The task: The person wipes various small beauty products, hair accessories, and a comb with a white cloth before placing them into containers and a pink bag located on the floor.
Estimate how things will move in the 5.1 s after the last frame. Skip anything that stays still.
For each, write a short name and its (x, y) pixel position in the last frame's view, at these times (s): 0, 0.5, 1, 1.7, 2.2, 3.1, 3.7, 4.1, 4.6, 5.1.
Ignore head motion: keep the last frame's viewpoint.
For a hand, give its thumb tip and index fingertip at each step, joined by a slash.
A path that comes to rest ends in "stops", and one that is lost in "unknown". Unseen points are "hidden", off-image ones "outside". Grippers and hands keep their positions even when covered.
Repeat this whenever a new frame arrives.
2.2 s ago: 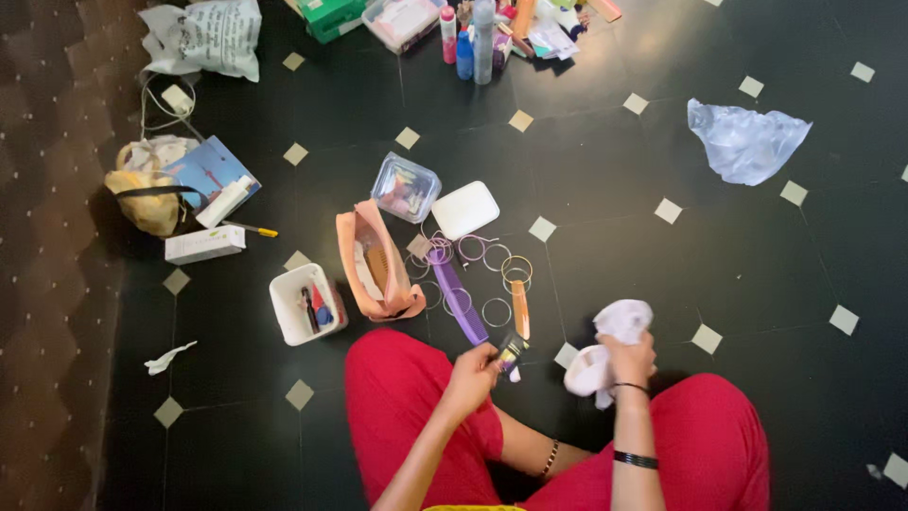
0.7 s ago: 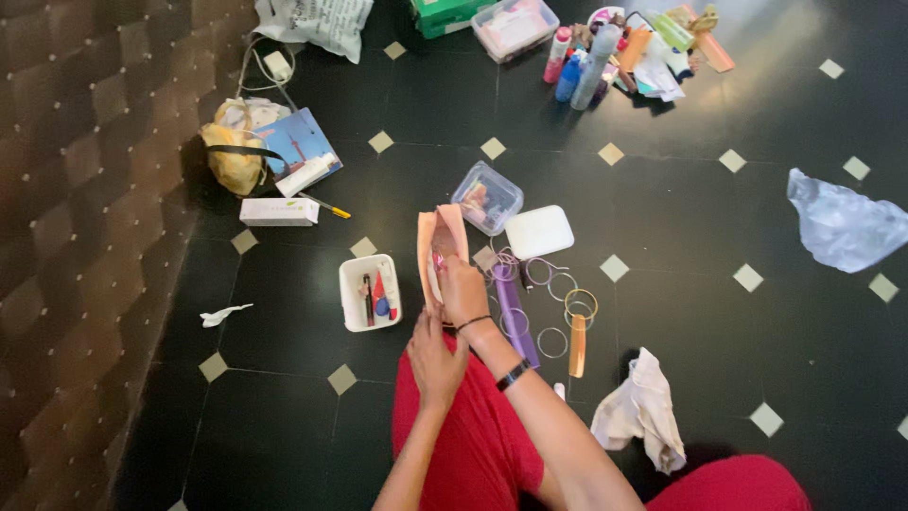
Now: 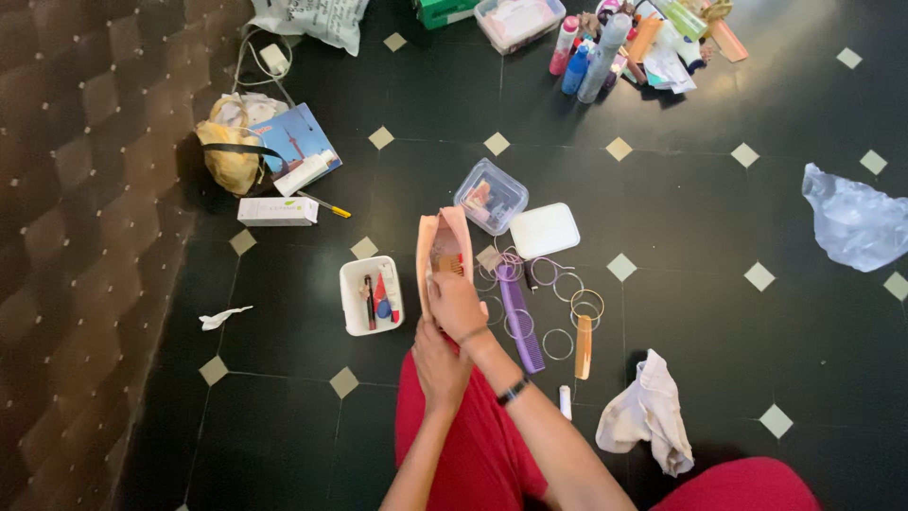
bunch of pink and silver bangles: (531, 284) (531, 284) (531, 284) (531, 284) (531, 284) (531, 284) (523, 270) (518, 268) (502, 264) (511, 268)
gold bangle: (586, 305) (586, 305) (586, 305) (586, 305) (586, 305) (515, 379) stops
left hand: (463, 333)/(428, 311) (450, 325)/(411, 305) (486, 325)/(484, 321) (505, 320)/(499, 309) (497, 321)/(495, 305) (499, 313)/(503, 300) (482, 299)/(495, 294) (456, 287)/(488, 290) (465, 291)/(489, 301) (467, 295)/(482, 301)
right hand: (436, 291)/(439, 292) (520, 319)/(520, 312) (564, 342)/(559, 328) (543, 340)/(538, 331) (570, 331)/(580, 324) (540, 332)/(543, 324) (546, 285)/(550, 285) (534, 278)/(535, 274) (507, 285)/(500, 271) (511, 281)/(509, 269)

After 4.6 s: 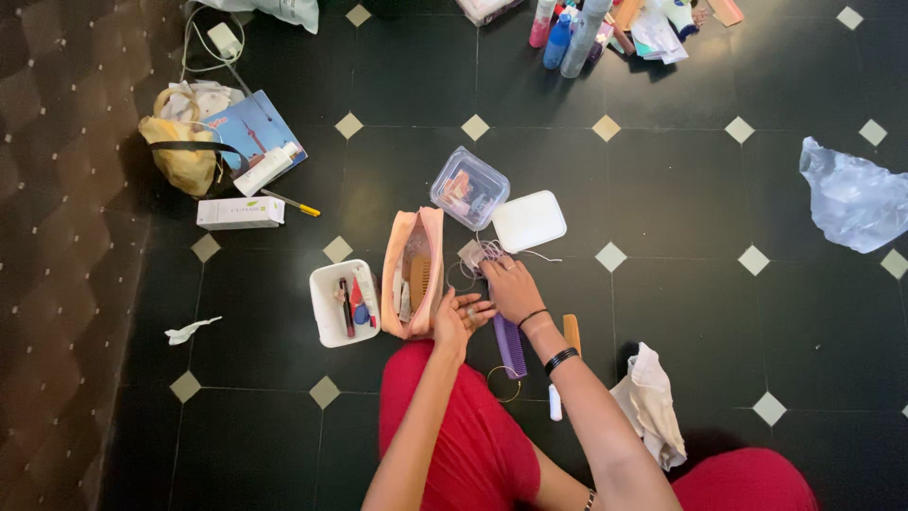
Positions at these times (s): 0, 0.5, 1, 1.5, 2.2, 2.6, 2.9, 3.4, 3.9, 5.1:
white cloth: (650, 405) (650, 405) (650, 405) (650, 405) (633, 413) (662, 392) (647, 403) (641, 448) (623, 441) (614, 433)
bunch of pink and silver bangles: (487, 260) (496, 263) (466, 277) (501, 296) (545, 344) (586, 342) (607, 371) (659, 444) (659, 441) (626, 429)
left hand: (449, 289)/(475, 298) (451, 291)/(468, 296) (444, 297)/(457, 303) (445, 301)/(462, 297) (543, 339)/(537, 310) (591, 358)/(575, 292) (617, 414)/(635, 321) (640, 465)/(662, 359) (630, 461)/(680, 377) (627, 453)/(625, 361)
right hand: (492, 283)/(484, 269) (496, 278)/(493, 265) (470, 296)/(460, 280) (488, 307)/(505, 286) (617, 397)/(647, 362) (663, 394)/(690, 361) (638, 426)/(652, 387) (648, 426)/(665, 402) (635, 411)/(635, 385) (621, 425)/(624, 399)

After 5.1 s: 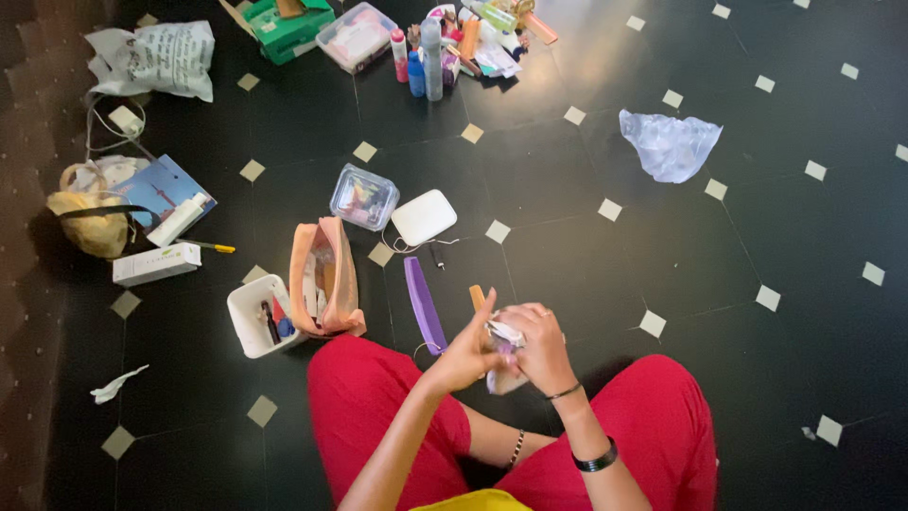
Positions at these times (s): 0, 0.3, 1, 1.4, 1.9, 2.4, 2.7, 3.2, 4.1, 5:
white cloth: (505, 355) (506, 369) (497, 364) (518, 388) (508, 374) (505, 365) (500, 364) (512, 373) (527, 383) (547, 393)
bunch of pink and silver bangles: (504, 341) (508, 340) (497, 344) (503, 357) (503, 346) (509, 340) (504, 347) (514, 350) (521, 356) (489, 325)
left hand: (510, 361)/(493, 290) (505, 363)/(501, 292) (502, 367)/(497, 298) (505, 381)/(512, 304) (502, 363)/(498, 291) (508, 361)/(508, 284) (512, 359)/(507, 289) (518, 365)/(514, 290) (524, 378)/(523, 303) (505, 339)/(479, 275)
right hand: (506, 345)/(502, 321) (506, 338)/(495, 320) (504, 339)/(500, 323) (506, 355)/(493, 339) (506, 344)/(497, 331) (504, 335)/(501, 321) (508, 337)/(503, 324) (512, 338)/(509, 321) (510, 349)/(502, 332) (525, 335)/(529, 315)

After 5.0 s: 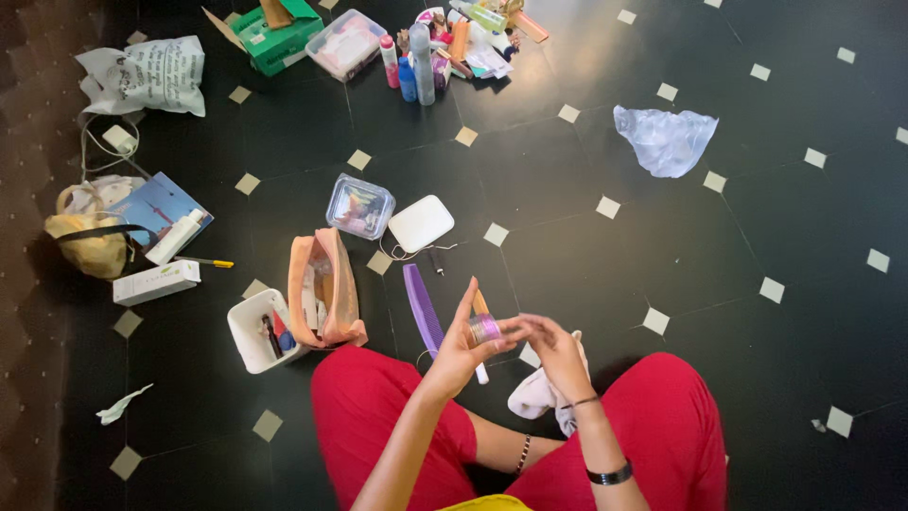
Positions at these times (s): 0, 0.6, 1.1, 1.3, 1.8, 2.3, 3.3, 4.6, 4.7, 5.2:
bunch of pink and silver bangles: (485, 329) (493, 339) (492, 333) (492, 330) (485, 377) (490, 382) (470, 362) (480, 347) stops
left hand: (502, 343)/(474, 279) (504, 361)/(481, 288) (483, 365)/(501, 306) (489, 350)/(498, 335) (496, 356)/(495, 339) (502, 360)/(502, 330) (476, 365)/(461, 338) (488, 360)/(467, 313) (490, 363)/(471, 313) (482, 366)/(474, 313)
right hand: (523, 337)/(526, 317) (517, 369)/(513, 317) (524, 367)/(523, 320) (527, 368)/(526, 323) (533, 379)/(523, 327) (509, 401)/(493, 347) (519, 381)/(520, 334) (492, 389)/(497, 334) (491, 390)/(496, 335) (500, 387)/(508, 334)

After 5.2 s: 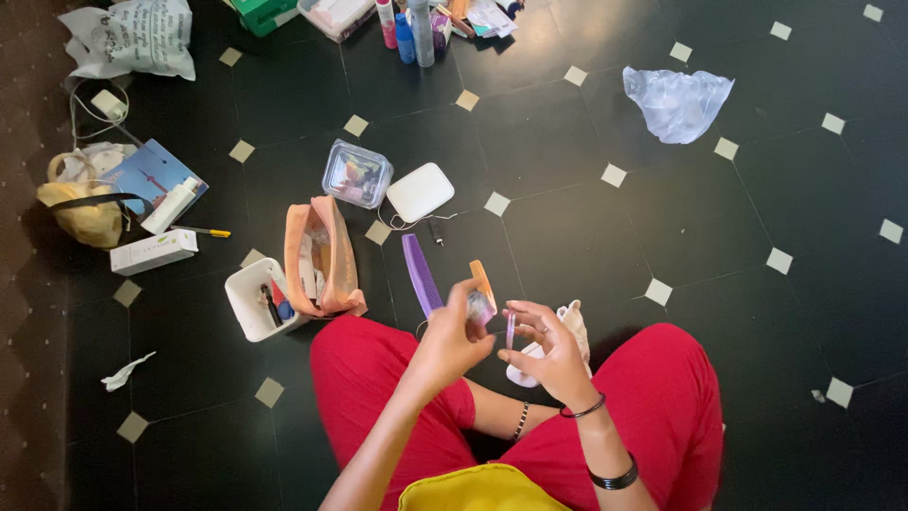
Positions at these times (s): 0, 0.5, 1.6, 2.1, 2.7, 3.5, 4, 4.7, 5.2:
bunch of pink and silver bangles: (488, 315) (500, 342) (491, 353) (494, 332) (491, 314) (500, 315) (508, 338) (496, 344) (522, 312)
left hand: (485, 338)/(477, 285) (483, 340)/(485, 332) (492, 338)/(489, 317) (478, 339)/(462, 283) (491, 318)/(471, 281) (489, 328)/(483, 283) (490, 340)/(491, 324) (487, 327)/(484, 311) (479, 320)/(462, 278)
right hand: (503, 358)/(512, 306) (518, 355)/(519, 299) (509, 372)/(493, 316) (527, 352)/(521, 297) (506, 349)/(512, 296) (517, 347)/(521, 296) (519, 355)/(515, 299) (510, 367)/(490, 314) (533, 338)/(529, 287)

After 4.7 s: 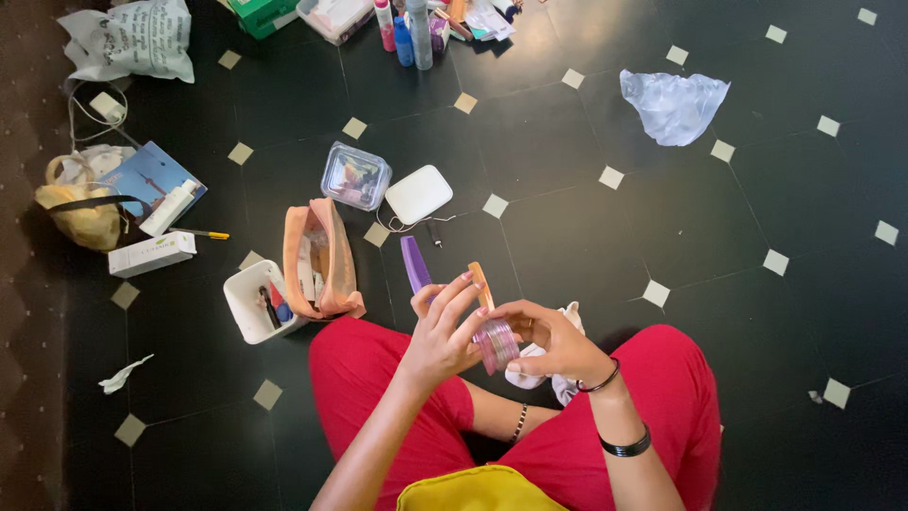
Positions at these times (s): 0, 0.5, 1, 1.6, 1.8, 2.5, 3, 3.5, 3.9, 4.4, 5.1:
bunch of pink and silver bangles: (497, 342) (523, 311) (501, 315) (503, 322) (504, 322) (515, 329) (505, 355) (502, 353) (516, 336) (509, 324) (506, 326)
left hand: (488, 325)/(484, 309) (480, 319)/(463, 277) (495, 322)/(475, 276) (498, 327)/(487, 276) (495, 325)/(487, 275) (499, 341)/(499, 315) (489, 351)/(505, 314) (486, 342)/(503, 310) (490, 335)/(492, 305) (486, 321)/(468, 285) (495, 331)/(484, 279)
right hand: (511, 366)/(491, 313) (534, 337)/(530, 285) (508, 348)/(513, 295) (504, 354)/(505, 298) (511, 351)/(511, 298) (527, 354)/(516, 300) (521, 383)/(493, 326) (516, 378)/(491, 325) (531, 358)/(513, 307) (511, 353)/(511, 299) (500, 359)/(503, 300)

